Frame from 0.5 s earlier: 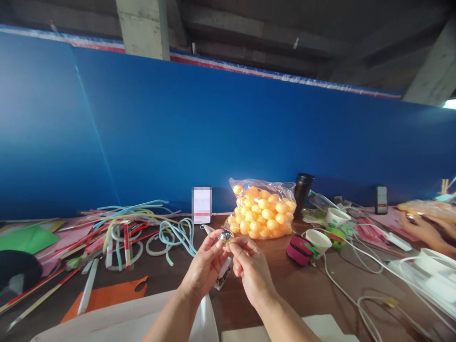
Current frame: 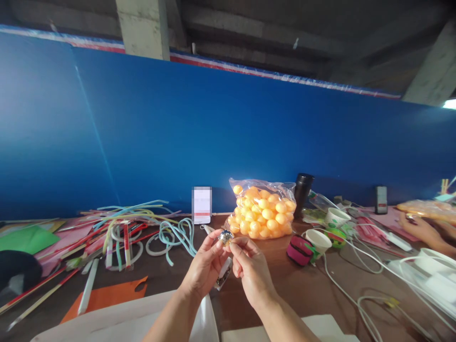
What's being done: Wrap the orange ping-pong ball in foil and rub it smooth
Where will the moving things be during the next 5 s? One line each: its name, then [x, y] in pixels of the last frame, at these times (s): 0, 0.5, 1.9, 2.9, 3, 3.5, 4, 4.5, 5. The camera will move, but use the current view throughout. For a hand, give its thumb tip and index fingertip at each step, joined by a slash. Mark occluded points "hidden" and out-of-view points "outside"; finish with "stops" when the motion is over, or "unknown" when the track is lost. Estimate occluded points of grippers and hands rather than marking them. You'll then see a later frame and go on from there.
orange ball with shiny silver covering: [226, 237] [226, 238] [227, 239] [213, 231] stops
small hammer with wooden handle: hidden hidden hidden [261, 285] [259, 283] [248, 261] [239, 264] stops
left hand: [221, 242]/[221, 232] [221, 241]/[223, 228] [224, 243]/[225, 229] [209, 234]/[209, 227] [208, 234]/[209, 227] [207, 233]/[209, 228] [209, 234]/[209, 225] stops
right hand: [232, 242]/[231, 246] [232, 243]/[232, 246] [234, 242]/[233, 250] [250, 272]/[252, 273] [247, 266]/[252, 270] [243, 253]/[237, 266] [239, 270]/[233, 263] [240, 269]/[232, 252] [239, 271]/[232, 250]

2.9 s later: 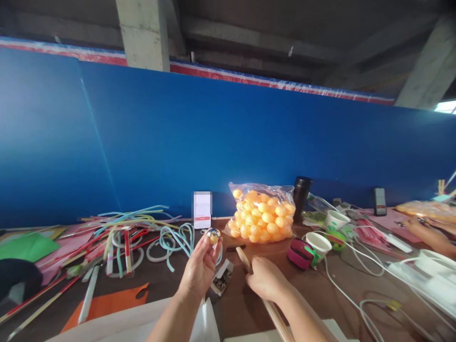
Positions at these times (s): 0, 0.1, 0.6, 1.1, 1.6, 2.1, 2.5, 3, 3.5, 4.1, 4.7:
small hammer with wooden handle: [262, 290] [261, 288] [248, 265] [240, 268] [241, 269] [240, 269] [245, 267] [241, 268] stops
right hand: [251, 277]/[253, 278] [248, 271]/[253, 274] [243, 257]/[238, 270] [240, 274]/[233, 267] [240, 273]/[232, 256] [240, 275]/[232, 255] [243, 270]/[234, 263] [242, 273]/[232, 258] [243, 273]/[234, 263] [240, 276]/[230, 265] [241, 274]/[232, 261]

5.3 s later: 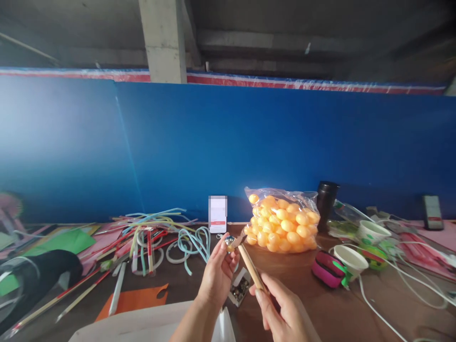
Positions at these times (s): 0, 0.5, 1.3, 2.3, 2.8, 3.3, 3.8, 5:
left hand: [226, 244]/[226, 233] [226, 245]/[227, 234] [227, 245]/[226, 233] [225, 245]/[226, 235] [225, 244]/[226, 234] [226, 244]/[227, 234] [226, 244]/[229, 242] [224, 244]/[226, 235]

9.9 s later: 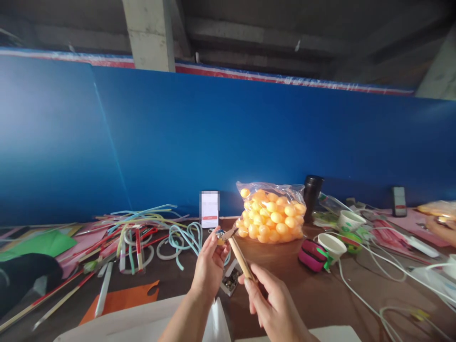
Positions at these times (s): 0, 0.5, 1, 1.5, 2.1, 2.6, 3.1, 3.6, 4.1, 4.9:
left hand: [218, 236]/[217, 227] [217, 237]/[216, 226] [218, 236]/[218, 226] [219, 237]/[218, 226] [217, 236]/[217, 228] [218, 236]/[218, 228] [217, 237]/[217, 228] [216, 236]/[218, 233] [215, 236]/[219, 236] [216, 237]/[219, 237]

